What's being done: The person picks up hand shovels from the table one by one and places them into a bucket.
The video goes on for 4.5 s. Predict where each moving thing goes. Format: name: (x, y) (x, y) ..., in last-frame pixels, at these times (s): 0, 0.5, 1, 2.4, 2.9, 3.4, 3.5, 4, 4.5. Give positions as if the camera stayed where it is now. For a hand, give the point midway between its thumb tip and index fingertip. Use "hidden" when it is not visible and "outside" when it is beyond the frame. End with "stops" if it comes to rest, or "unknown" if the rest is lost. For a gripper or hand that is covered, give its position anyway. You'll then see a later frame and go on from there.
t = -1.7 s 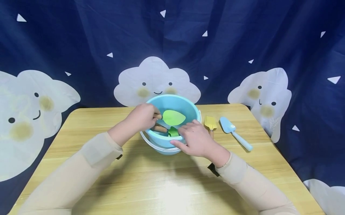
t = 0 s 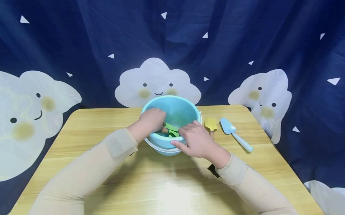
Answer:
left hand: (163, 130) (163, 130) (163, 128) (163, 123) (164, 104) (165, 116) (165, 119) (165, 132) (166, 136)

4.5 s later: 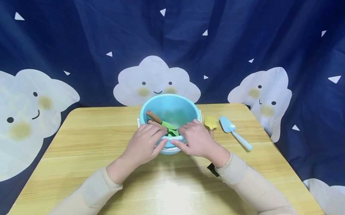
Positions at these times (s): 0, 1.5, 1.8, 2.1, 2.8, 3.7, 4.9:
right hand: (178, 142) (175, 140) (176, 137) (182, 131) (201, 119) (211, 122) (210, 133)

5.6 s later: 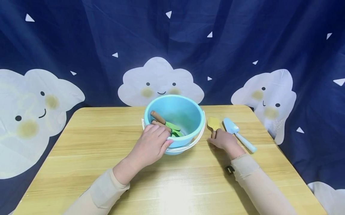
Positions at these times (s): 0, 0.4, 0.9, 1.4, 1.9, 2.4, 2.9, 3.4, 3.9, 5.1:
yellow shovel with wooden handle: (215, 131) (214, 131) (214, 131) (216, 131) (216, 130) (216, 129) (215, 128) (216, 128) (215, 129) (230, 108)
right hand: (212, 139) (213, 140) (212, 142) (216, 141) (218, 136) (220, 133) (220, 131) (220, 130) (219, 129) (237, 107)

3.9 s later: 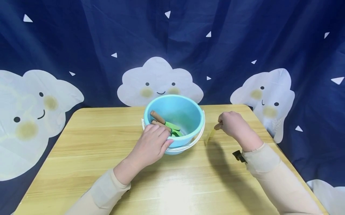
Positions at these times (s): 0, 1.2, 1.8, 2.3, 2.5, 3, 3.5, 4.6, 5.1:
yellow shovel with wooden handle: (216, 128) (230, 107) (225, 98) (208, 96) (201, 99) (193, 108) (191, 115) (191, 121) (189, 122)
right hand: (219, 129) (237, 106) (231, 97) (215, 93) (207, 97) (198, 108) (194, 113) (192, 119) (190, 120)

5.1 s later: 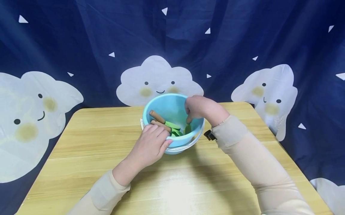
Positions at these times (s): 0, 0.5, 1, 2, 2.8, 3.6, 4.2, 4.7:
yellow shovel with wooden handle: (189, 122) (186, 121) (183, 122) stops
right hand: (189, 120) (184, 118) (181, 118) (179, 116) stops

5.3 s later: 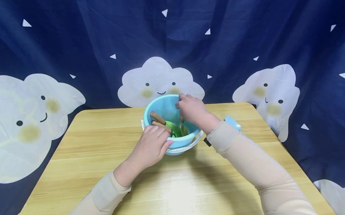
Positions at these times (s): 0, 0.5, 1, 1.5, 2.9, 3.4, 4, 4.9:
right hand: (178, 114) (181, 116) (187, 108) (200, 106) (237, 120) (242, 128) (246, 135) (244, 141)

